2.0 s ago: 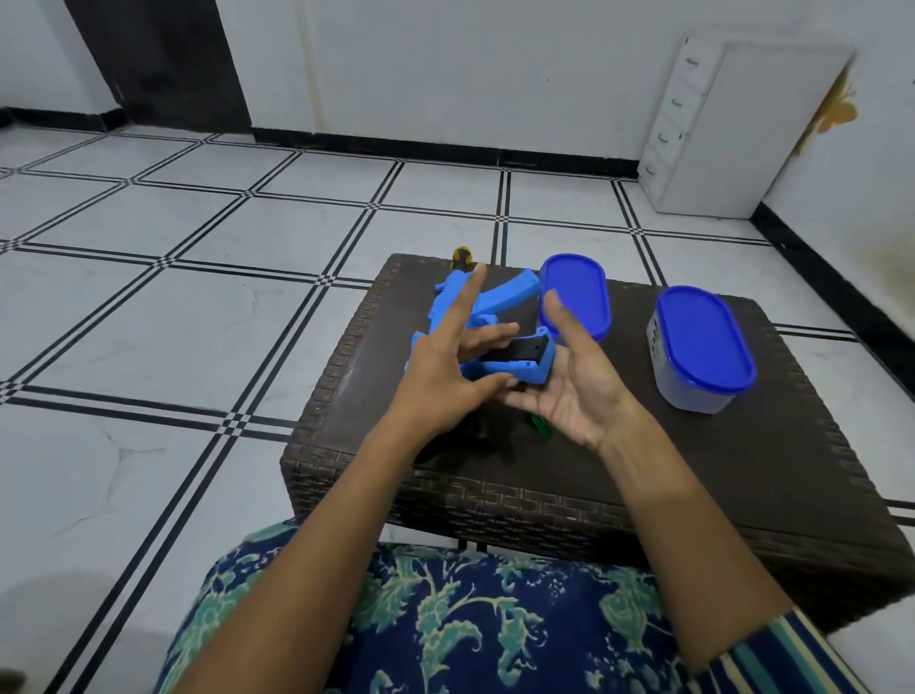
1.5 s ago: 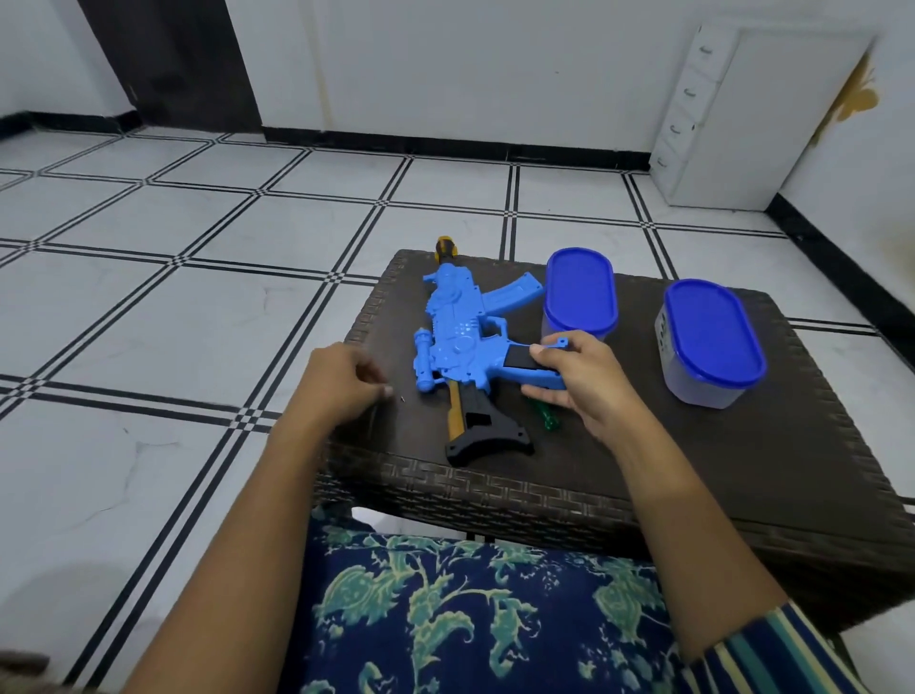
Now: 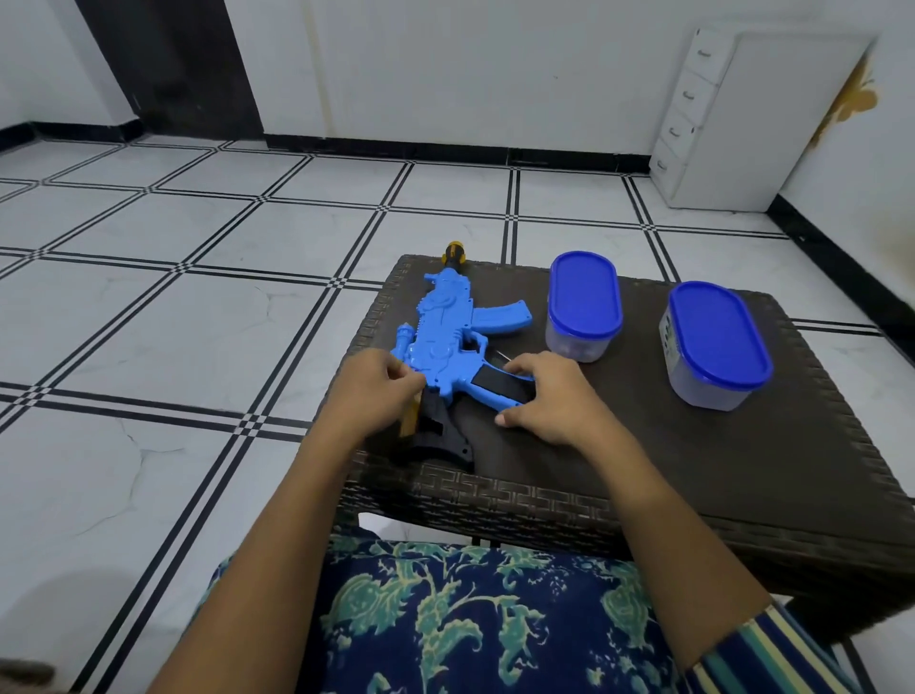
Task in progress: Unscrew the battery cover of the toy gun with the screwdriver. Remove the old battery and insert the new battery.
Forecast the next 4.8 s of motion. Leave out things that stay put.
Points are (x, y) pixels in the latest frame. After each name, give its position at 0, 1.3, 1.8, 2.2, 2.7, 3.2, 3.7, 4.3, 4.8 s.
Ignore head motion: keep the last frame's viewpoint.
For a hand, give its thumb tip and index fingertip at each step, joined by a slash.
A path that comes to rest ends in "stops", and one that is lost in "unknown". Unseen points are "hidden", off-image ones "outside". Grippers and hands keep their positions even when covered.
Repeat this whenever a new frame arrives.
blue toy gun: (443, 341) (456, 340) (456, 340) (456, 340) (450, 334) (453, 322) (453, 322) (446, 337) (443, 335)
black battery cover: (500, 382) (495, 385) (495, 385) (503, 389) (513, 395) (503, 348) (570, 344) (566, 358) (563, 370)
white and copper AA battery: hidden hidden hidden hidden hidden (501, 397) (501, 397) (501, 397) (519, 402)
left hand: (413, 381)/(407, 402) (608, 396)/(614, 404) (609, 399)/(631, 400) (571, 401)/(548, 377) (528, 393)/(485, 393) (496, 321)/(490, 363) (512, 332)/(511, 355) (493, 411)/(490, 359) (453, 409)/(476, 360)
right hand: (491, 420)/(503, 369) (613, 402)/(613, 386) (625, 400)/(623, 392) (605, 397)/(602, 390) (507, 436)/(510, 384) (500, 368)/(512, 336) (568, 371)/(586, 372) (526, 369)/(522, 365) (461, 389)/(478, 398)

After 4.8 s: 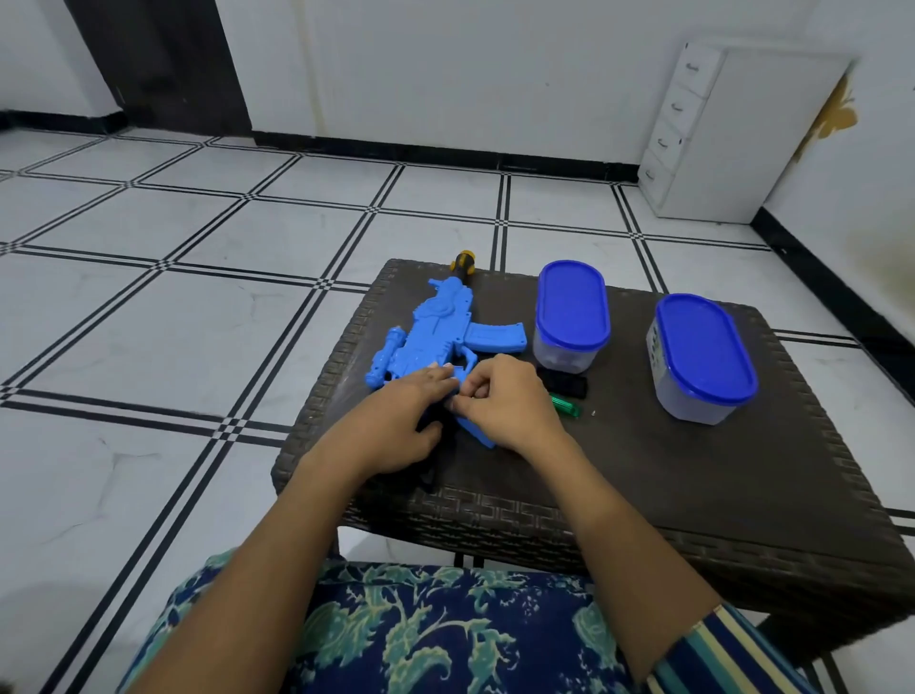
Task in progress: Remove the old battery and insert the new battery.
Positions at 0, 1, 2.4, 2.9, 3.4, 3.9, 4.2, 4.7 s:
green-handled screwdriver: (558, 403) (558, 403) (520, 362) (491, 360) (509, 354) (510, 358) (499, 366) (542, 363)
white and copper AA battery: (505, 414) (541, 422) (550, 396) stops
white and copper AA battery: (482, 416) (482, 416) (482, 416) (482, 416) (482, 416) (482, 416) (482, 416) (492, 400)
left hand: (437, 421)/(461, 370) (462, 429)/(479, 375) (489, 435)/(492, 375) (488, 434)/(494, 375) (500, 434)/(500, 376) (499, 435)/(499, 375) (499, 435)/(493, 370) (492, 409)/(495, 368)
right hand: (446, 401)/(463, 410) (533, 398)/(536, 388) (534, 339)/(546, 363) (509, 342)/(534, 368) (511, 345)/(519, 380) (509, 355)/(513, 386) (494, 364)/(509, 395) (534, 361)/(519, 386)

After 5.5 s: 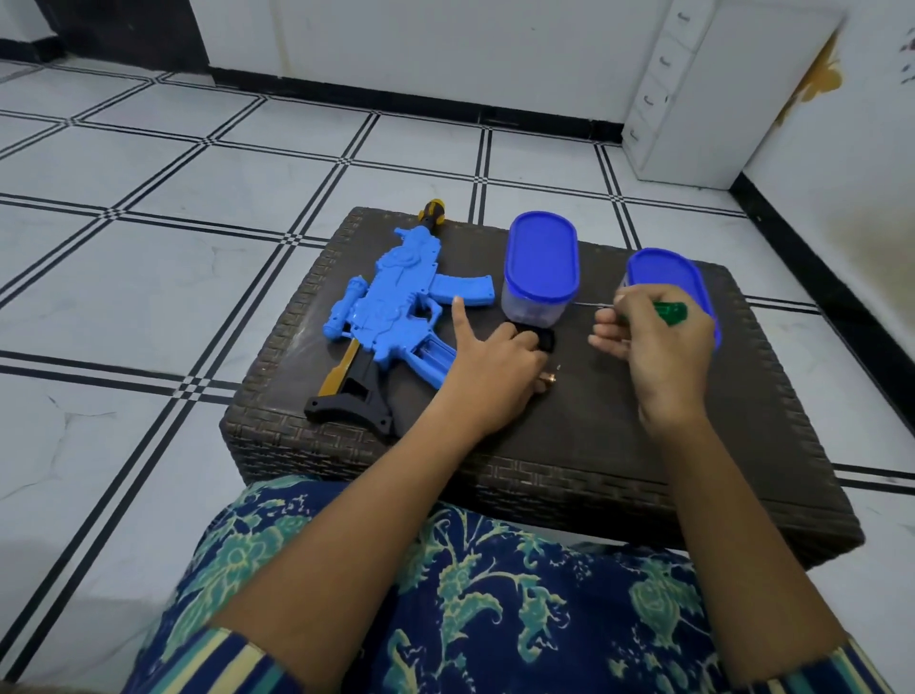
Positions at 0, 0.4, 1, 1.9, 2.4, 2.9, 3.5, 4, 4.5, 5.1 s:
blue toy gun: (390, 308) (390, 308) (391, 295) (412, 232) (385, 259) (387, 284) (389, 284) (392, 279) (389, 291) (389, 291)
green-handled screwdriver: (643, 309) (596, 313) (470, 340) (509, 367) stops
white and copper AA battery: hidden hidden hidden hidden (406, 338) (411, 339) (417, 340) (504, 352) hidden hidden
blue oval lid: (672, 286) (672, 286) (672, 286) (672, 286) (672, 286) (672, 286) (672, 286) (672, 286) (672, 286) (690, 301)
left hand: (538, 375)/(532, 363) (493, 353)/(481, 330) (407, 371)/(387, 315) (354, 310)/(352, 239) (365, 324)/(339, 262) (371, 338)/(349, 293) (371, 343)/(365, 305) (391, 354)/(399, 293) (487, 375)/(510, 357) (649, 348)/(676, 313)
right hand: (624, 301)/(613, 301) (566, 315)/(559, 305) (496, 358)/(478, 350) (378, 355)/(415, 331) (405, 335)/(428, 323) (415, 341)/(403, 337) (407, 340)/(420, 332) (499, 364)/(508, 355) (500, 379)/(511, 381) (638, 376)/(727, 341)

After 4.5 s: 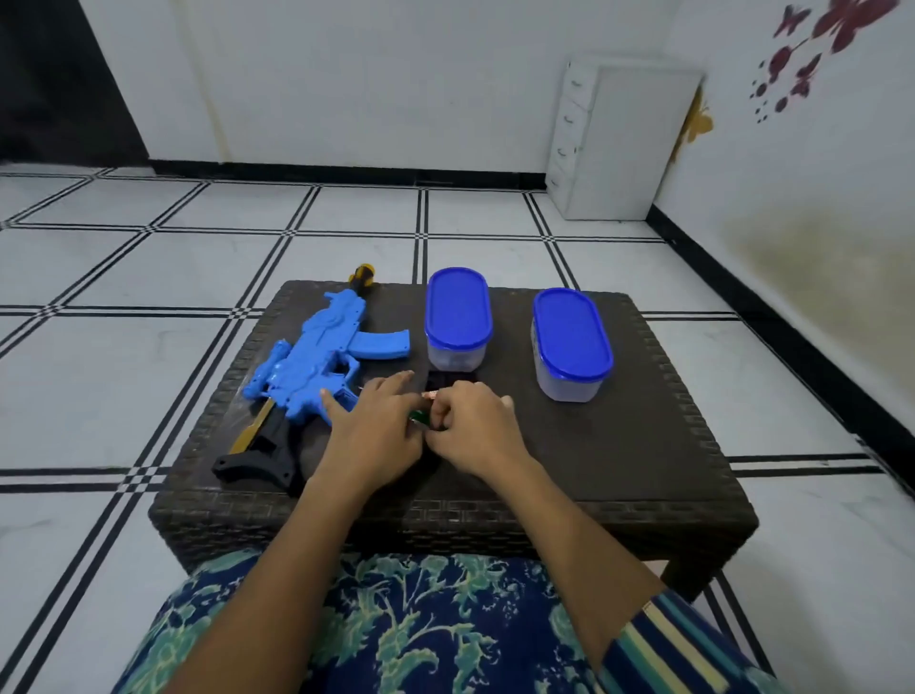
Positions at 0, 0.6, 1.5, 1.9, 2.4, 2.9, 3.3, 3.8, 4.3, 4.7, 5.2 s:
white and copper AA battery: (440, 394) (440, 394) (440, 394) (440, 394) (440, 394) (440, 394) (441, 395) (428, 340) (529, 289) hidden hidden
white and copper AA battery: hidden hidden (429, 425) (429, 425) (429, 425) (425, 421) (437, 434) (456, 407) (583, 339) (576, 350) hidden
blue oval lid: (572, 333) (576, 332) (577, 305) (452, 286) (442, 303) (442, 303) (442, 303) (442, 303) (442, 303) (442, 303) (458, 301)
left hand: (411, 423)/(433, 403) (550, 378)/(569, 344) (580, 323)/(566, 320) (402, 282)/(402, 282) (384, 320)/(373, 343) (428, 385)/(434, 385) (431, 400)/(427, 394) (420, 352)/(414, 358) (525, 292)/(508, 311) (561, 341)/(546, 339) (441, 353)/(444, 289)
right hand: (424, 426)/(434, 426) (549, 404)/(623, 362) (544, 384)/(594, 365) (541, 388)/(608, 344) (465, 380)/(492, 352) (420, 424)/(426, 401) (428, 438)/(447, 429) (464, 404)/(470, 394) (572, 339)/(585, 344) (580, 343)/(588, 346) (548, 336)/(546, 329)

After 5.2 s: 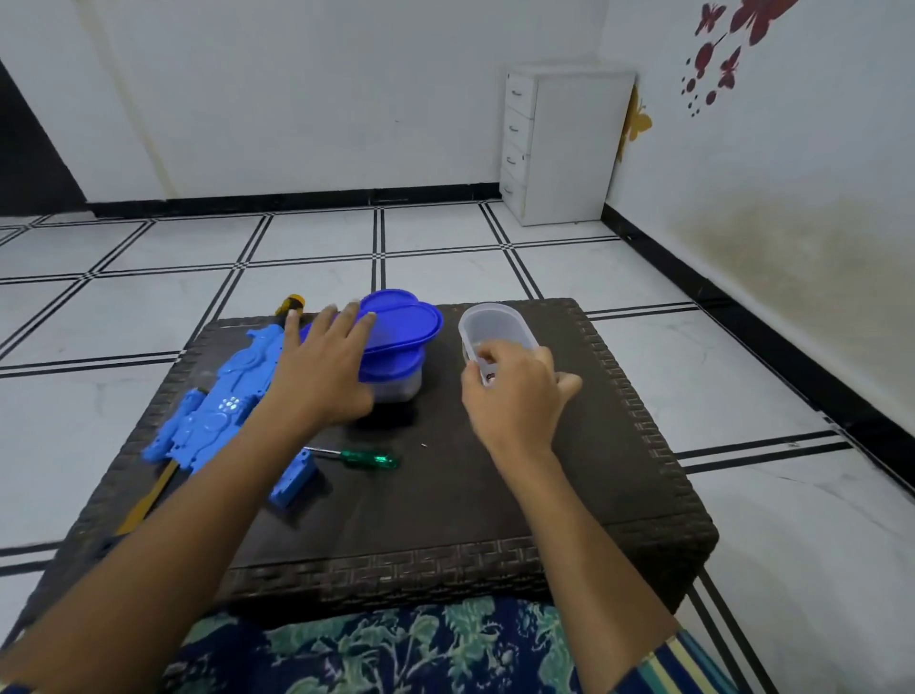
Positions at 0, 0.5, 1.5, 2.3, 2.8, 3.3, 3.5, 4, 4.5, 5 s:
blue oval lid: (379, 328) (423, 287) (503, 347) (510, 357) (513, 362) (511, 347) stops
blue oval lid: (390, 341) (390, 341) (390, 341) (390, 341) (390, 341) (390, 339) (393, 339) (400, 344) (402, 347) (398, 304)
clear oval plastic container: (499, 351) (499, 351) (505, 374) (513, 383) (518, 388) hidden hidden hidden hidden (523, 390)
left hand: (370, 385)/(369, 315) (400, 314)/(402, 315) (493, 360)/(482, 382) (464, 302)/(456, 323) (473, 294)/(476, 297) (365, 281)/(380, 293) (345, 275)/(387, 294) (337, 275)/(386, 295) (332, 280)/(382, 298) (381, 302)/(391, 308)
right hand: (478, 356)/(477, 348) (462, 324)/(464, 340) (538, 359)/(540, 367) (506, 301)/(512, 313) (498, 292)/(503, 298) (376, 291)/(404, 307) (392, 290)/(409, 304) (378, 277)/(401, 293) (374, 283)/(391, 301) (395, 217)/(404, 236)

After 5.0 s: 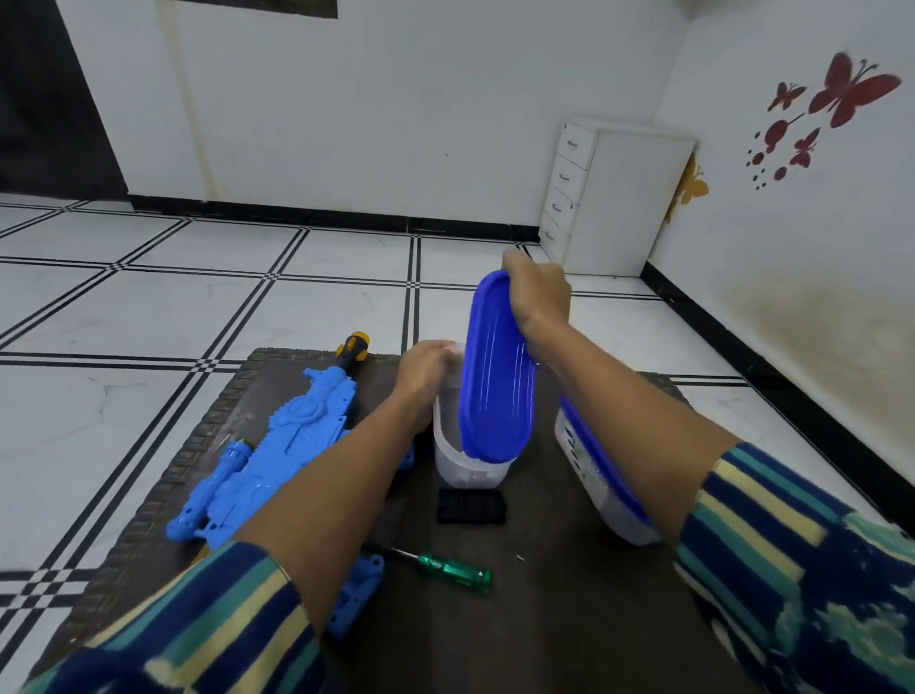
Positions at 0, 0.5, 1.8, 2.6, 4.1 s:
blue oval lid: (497, 366) (709, 448) (651, 629) stops
left hand: (457, 353)/(468, 362) (643, 491)/(639, 441) (435, 490)/(442, 469) (289, 478)/(305, 471) (315, 523)/(326, 516)
right hand: (506, 264)/(517, 288) (798, 338)/(798, 377) (554, 471)/(549, 474) (466, 443)/(469, 443) (328, 550)/(332, 535)

